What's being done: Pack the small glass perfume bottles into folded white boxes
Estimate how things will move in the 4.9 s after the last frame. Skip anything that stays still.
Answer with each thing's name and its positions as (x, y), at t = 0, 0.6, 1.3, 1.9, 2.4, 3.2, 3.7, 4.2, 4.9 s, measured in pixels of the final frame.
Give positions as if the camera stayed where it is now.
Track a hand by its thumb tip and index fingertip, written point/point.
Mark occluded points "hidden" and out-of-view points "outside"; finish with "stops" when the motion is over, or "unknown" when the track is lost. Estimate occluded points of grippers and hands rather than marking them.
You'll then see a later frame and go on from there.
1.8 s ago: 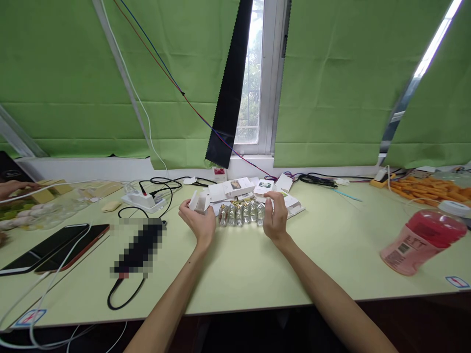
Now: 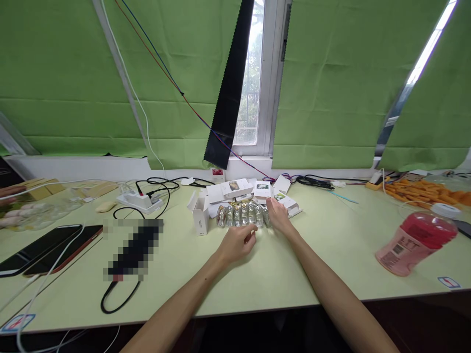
white box with green flower picture: (262, 190) (264, 191) (272, 188) (235, 186) (237, 194) (231, 195) (238, 195) (242, 194) (243, 195)
left hand: (251, 235)/(257, 236) (252, 236)/(257, 237) (252, 233)/(258, 232) (236, 207)/(237, 199) (240, 206)/(239, 202) (240, 209)/(231, 199) (240, 213)/(238, 200) (244, 214)/(238, 198) (239, 216)/(236, 195)
right hand: (268, 198)/(265, 207) (271, 196)/(266, 205) (281, 196)/(279, 190) (257, 209)/(251, 196) (264, 207)/(254, 202) (259, 208)/(253, 207) (251, 205)/(255, 196) (253, 203)/(256, 193) (256, 202)/(258, 191)

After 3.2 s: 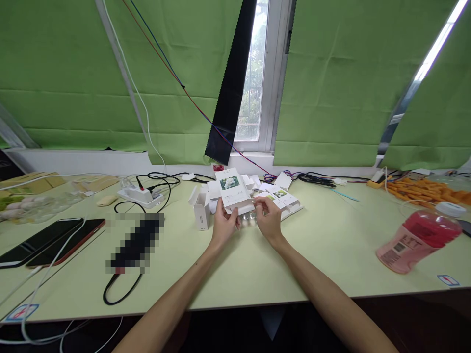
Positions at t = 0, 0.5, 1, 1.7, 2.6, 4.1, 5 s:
white box with green flower picture: (233, 190) (242, 190) (245, 190) (246, 190) (240, 191) stops
left hand: (241, 205)/(232, 195) (241, 208)/(239, 196) (245, 210)/(239, 194) (240, 212)/(237, 191) (237, 210)/(235, 191) (252, 215)/(244, 196) (251, 215)/(243, 196)
right hand: (260, 204)/(254, 203) (252, 201)/(256, 192) (254, 200)/(257, 189) (257, 198)/(259, 187) (252, 202)/(246, 192) stops

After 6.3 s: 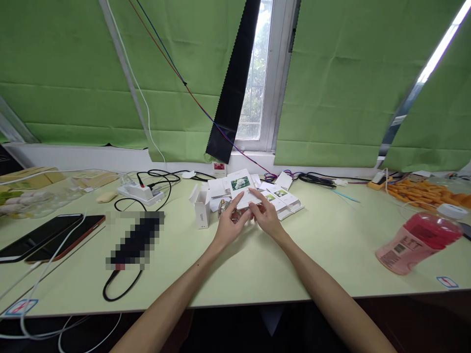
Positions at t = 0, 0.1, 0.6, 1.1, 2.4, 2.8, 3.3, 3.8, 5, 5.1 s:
right hand: (250, 203)/(248, 189) (249, 203)/(248, 189) (249, 204)/(248, 190) (249, 203)/(248, 190) (255, 197)/(249, 186) (253, 199)/(249, 192) (251, 200)/(250, 194) (253, 198)/(250, 194) (260, 194)/(249, 193) (262, 193)/(250, 193)

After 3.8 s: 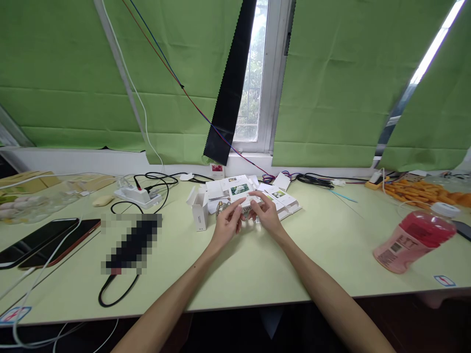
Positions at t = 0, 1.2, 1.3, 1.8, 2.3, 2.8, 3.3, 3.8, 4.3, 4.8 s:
right hand: (250, 200)/(248, 195) (257, 195)/(247, 195) stops

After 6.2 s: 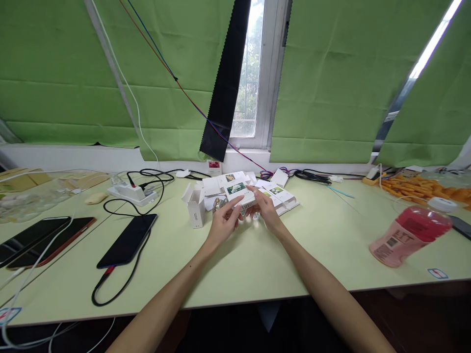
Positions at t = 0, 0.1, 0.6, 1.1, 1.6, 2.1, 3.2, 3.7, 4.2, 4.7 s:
left hand: (241, 205)/(243, 196) (242, 206)/(243, 197) (242, 206)/(243, 197) (239, 203)/(242, 197) (239, 203)/(235, 192) (239, 203)/(237, 194) stops
right hand: (254, 191)/(244, 187) (254, 191)/(245, 187) (254, 191)/(244, 186) (253, 192)/(245, 185) (251, 194)/(246, 185) (250, 195)/(245, 186) (243, 200)/(244, 186) stops

